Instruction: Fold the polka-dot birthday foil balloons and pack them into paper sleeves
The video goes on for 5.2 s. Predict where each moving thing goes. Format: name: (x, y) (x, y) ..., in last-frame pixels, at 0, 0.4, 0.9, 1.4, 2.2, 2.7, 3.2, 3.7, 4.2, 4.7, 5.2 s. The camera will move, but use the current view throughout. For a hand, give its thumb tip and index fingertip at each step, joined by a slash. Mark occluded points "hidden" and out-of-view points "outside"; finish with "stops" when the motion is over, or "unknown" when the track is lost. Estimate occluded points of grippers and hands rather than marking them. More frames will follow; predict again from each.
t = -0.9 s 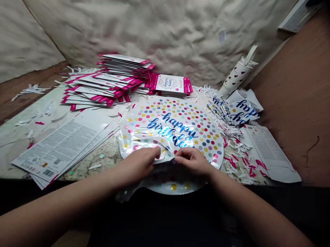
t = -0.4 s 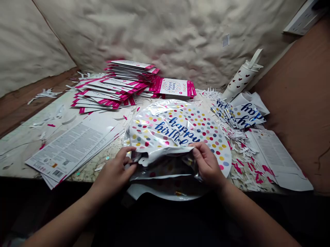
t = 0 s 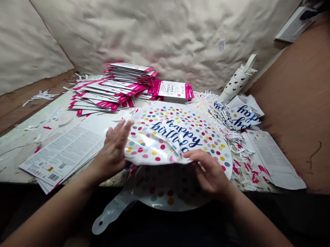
polka-dot happy birthday foil balloon: (174, 134) (172, 138) (174, 135) (175, 123) (166, 121) (168, 122) (170, 124) (160, 117) (149, 118) (155, 122) (154, 116)
left hand: (133, 153)/(132, 129) (133, 158)/(145, 152) (129, 143)/(138, 139) (138, 118)/(135, 123) (152, 146)/(151, 130) (155, 145)/(154, 130) (170, 147)/(165, 129) unknown
right hand: (192, 172)/(186, 162) (222, 171)/(210, 152) (221, 156)/(210, 145) (216, 138)/(216, 143) (205, 124)/(209, 129) (186, 124)/(190, 119) (204, 157)/(206, 144) (153, 124)/(162, 104) (144, 140)/(139, 133) (184, 116)/(187, 110) (157, 130)/(154, 130)

